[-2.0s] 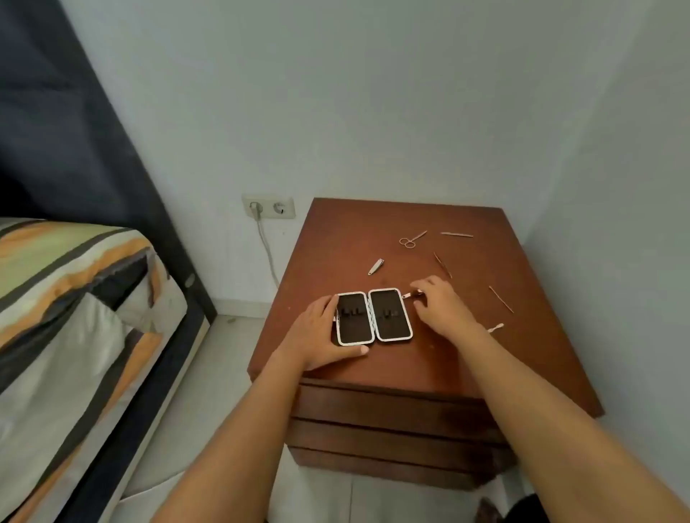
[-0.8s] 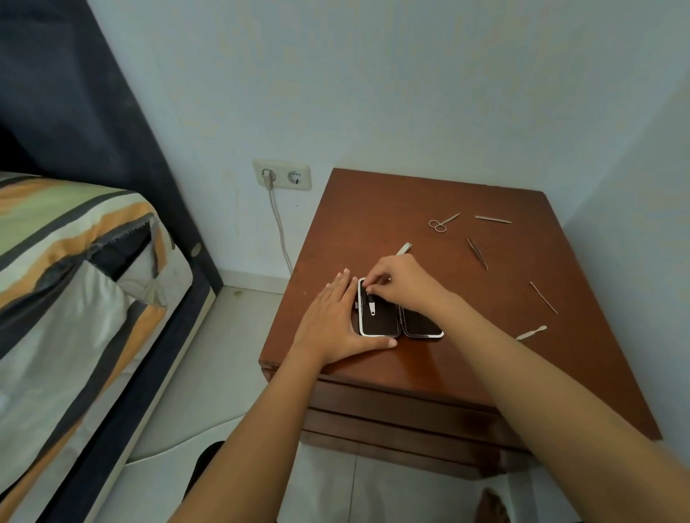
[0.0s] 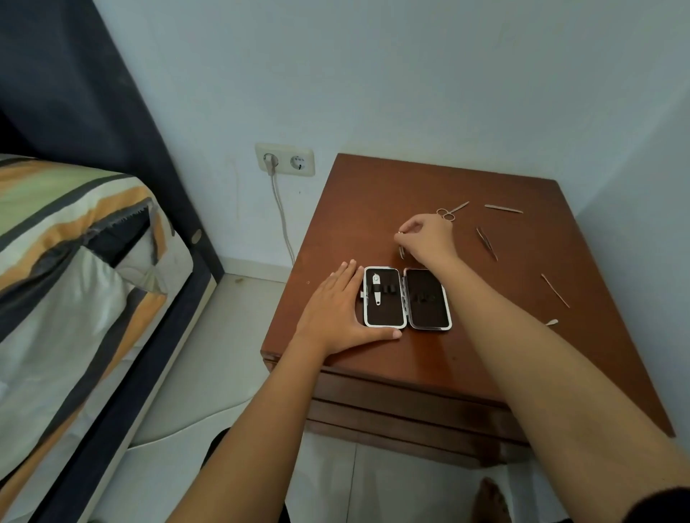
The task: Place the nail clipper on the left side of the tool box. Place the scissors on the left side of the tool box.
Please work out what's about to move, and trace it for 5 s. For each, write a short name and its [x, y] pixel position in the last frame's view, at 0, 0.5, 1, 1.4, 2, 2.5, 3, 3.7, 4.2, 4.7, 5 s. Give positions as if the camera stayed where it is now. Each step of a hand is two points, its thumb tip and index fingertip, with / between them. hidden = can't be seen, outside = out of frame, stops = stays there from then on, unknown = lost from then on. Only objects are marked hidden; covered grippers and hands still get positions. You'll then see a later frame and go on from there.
silver nail clipper: [401, 250] [388, 287] [393, 278] [393, 294] stops
small scissors: [452, 211] [452, 211] [452, 211] [452, 211] [455, 209] [452, 254] [463, 268] [457, 261] [429, 288] [411, 336] [403, 325]
left hand: [400, 332]/[363, 259] [403, 333]/[364, 260] [402, 334]/[364, 261] [403, 334]/[363, 261] [402, 333]/[366, 259] [403, 333]/[365, 261] [404, 334]/[366, 261] [401, 335]/[368, 262] [402, 331]/[371, 266] [399, 346]/[371, 281] [393, 343]/[371, 282]
right hand: [399, 237]/[399, 235] [382, 275]/[387, 272] [392, 261]/[391, 259] [385, 280]/[388, 279] [424, 229]/[436, 214] [456, 267]/[453, 272] [463, 279]/[472, 284] [466, 265]/[466, 278] [436, 298]/[443, 315] [420, 346]/[436, 365] [412, 324]/[424, 343]

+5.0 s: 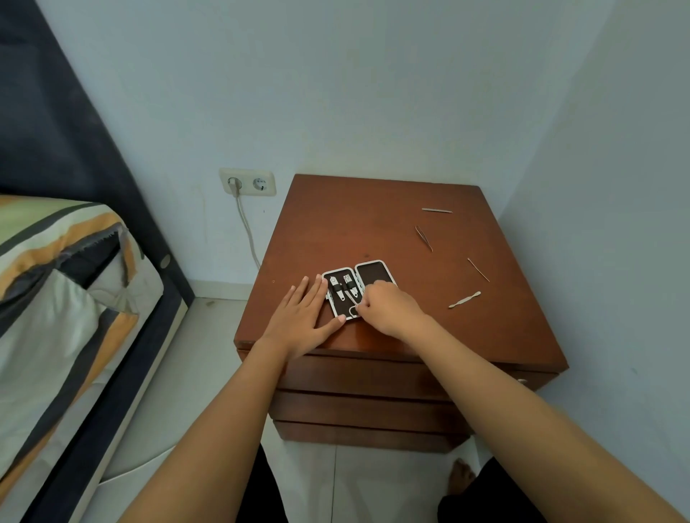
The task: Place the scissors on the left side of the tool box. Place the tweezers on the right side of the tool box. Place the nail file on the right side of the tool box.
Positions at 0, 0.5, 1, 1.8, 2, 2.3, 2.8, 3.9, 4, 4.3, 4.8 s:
small scissors: [350, 301] [346, 296] [349, 286] stops
metal tweezers: [424, 238] [424, 238] [419, 232] [371, 253] [372, 267] [373, 273] [379, 276] stops
flat metal nail file: [437, 210] [437, 210] [437, 210] [437, 210] [437, 210] [437, 210] [437, 210] [406, 253] [406, 261] [410, 269] [405, 267]
left hand: [345, 318]/[326, 274] [344, 318]/[326, 275] [345, 314]/[326, 271] [345, 314]/[326, 272] [345, 314]/[325, 272] [345, 314]/[326, 272] [349, 312]/[325, 268] [354, 305]/[327, 262] stops
right hand: [361, 303]/[370, 316] [355, 308]/[348, 296] [424, 237]/[427, 225] [374, 254]/[365, 235] [371, 267]/[364, 251] [371, 278]/[367, 260] [404, 247]/[411, 235] [408, 269]/[401, 264] [415, 277]/[406, 273] [414, 280]/[415, 269] [416, 268]/[415, 274]

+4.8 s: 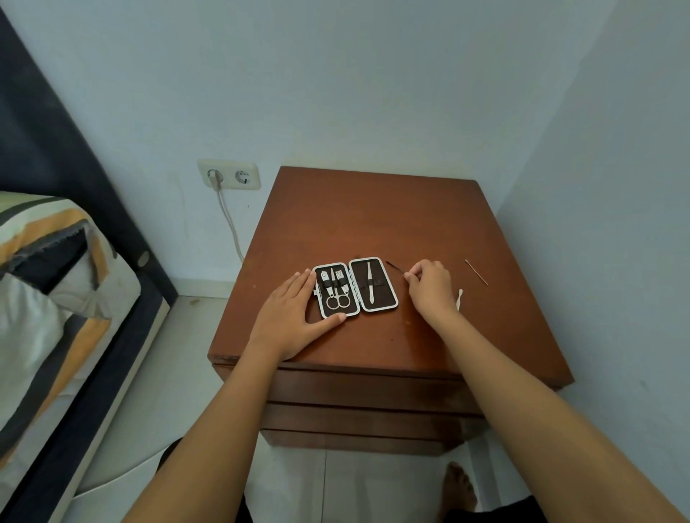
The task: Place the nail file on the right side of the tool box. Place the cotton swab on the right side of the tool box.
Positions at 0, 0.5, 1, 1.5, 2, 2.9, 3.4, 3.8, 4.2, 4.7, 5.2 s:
flat metal nail file: [399, 270] [374, 302] [364, 292] [361, 281] stops
swab-like tool with pale flat tips: [458, 300] [458, 300] [458, 300] [458, 300] [463, 311] [443, 308] [442, 308] [410, 303] [392, 300] [386, 291] [385, 291]
right hand: [410, 271]/[409, 277] [383, 307]/[377, 301] [363, 312]/[365, 290] [367, 311]/[367, 292] [450, 309]/[466, 314] [448, 310]/[451, 320] [450, 309]/[453, 320] [415, 307]/[412, 305] [401, 303]/[394, 305] [384, 302]/[386, 284] [389, 311]/[388, 294]

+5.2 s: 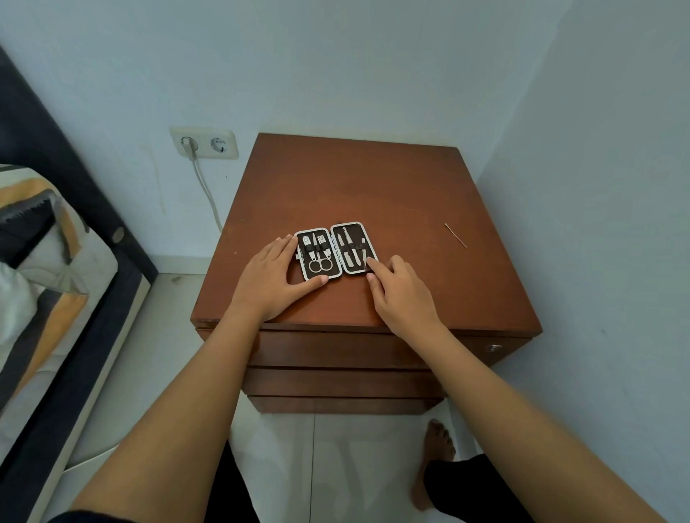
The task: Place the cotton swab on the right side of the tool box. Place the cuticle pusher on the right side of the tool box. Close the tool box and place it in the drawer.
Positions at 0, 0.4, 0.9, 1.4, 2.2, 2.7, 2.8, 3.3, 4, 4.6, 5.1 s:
checkered manicure case: [335, 251] [335, 252] [335, 251] [337, 251] [335, 252] [334, 252] [334, 252] [335, 252] [336, 251] [356, 262] [356, 260]
thin metal cuticle stick: [456, 235] [456, 235] [456, 235] [454, 233] [368, 257] [359, 254] [358, 253] [360, 253] [358, 250] hidden hidden
left hand: [325, 277]/[296, 231] [326, 277]/[296, 231] [324, 278]/[295, 231] [326, 277]/[296, 231] [326, 277]/[296, 232] [325, 277]/[295, 232] [325, 276]/[295, 231] [325, 278]/[295, 232] [327, 276]/[301, 227] [342, 270]/[327, 253] [336, 260]/[323, 247]
right hand: [370, 273]/[369, 257] [364, 271]/[366, 252] [376, 261]/[379, 244] [458, 238]/[464, 240] [379, 259]/[371, 258] [364, 262]/[362, 255] [362, 263]/[360, 252] [370, 277]/[369, 260] [375, 258]/[379, 266] [387, 249]/[377, 244] [376, 266]/[373, 257]

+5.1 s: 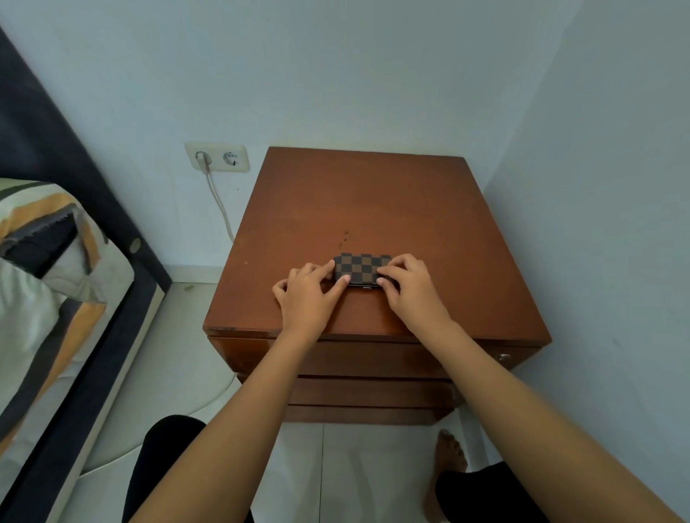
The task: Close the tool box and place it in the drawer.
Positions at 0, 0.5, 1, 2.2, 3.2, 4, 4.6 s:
checkered manicure case: [363, 270] [366, 269] [366, 269] [366, 269] [356, 308] [369, 403] [392, 472]
wooden drawer with lock: [369, 360] [369, 360] [371, 358] [372, 472] [372, 472] [372, 472] [375, 458]
left hand: [344, 270]/[331, 257] [258, 298]/[245, 291] [222, 326]/[216, 319] [222, 383]/[202, 360] [309, 294]/[289, 262] [314, 336]/[296, 302] [354, 507]/[355, 465]
right hand: [383, 276]/[380, 267] [514, 313]/[515, 303] [542, 352]/[542, 346] [553, 408]/[560, 382] [342, 322]/[349, 276] [363, 411]/[367, 372] [413, 514]/[402, 489]

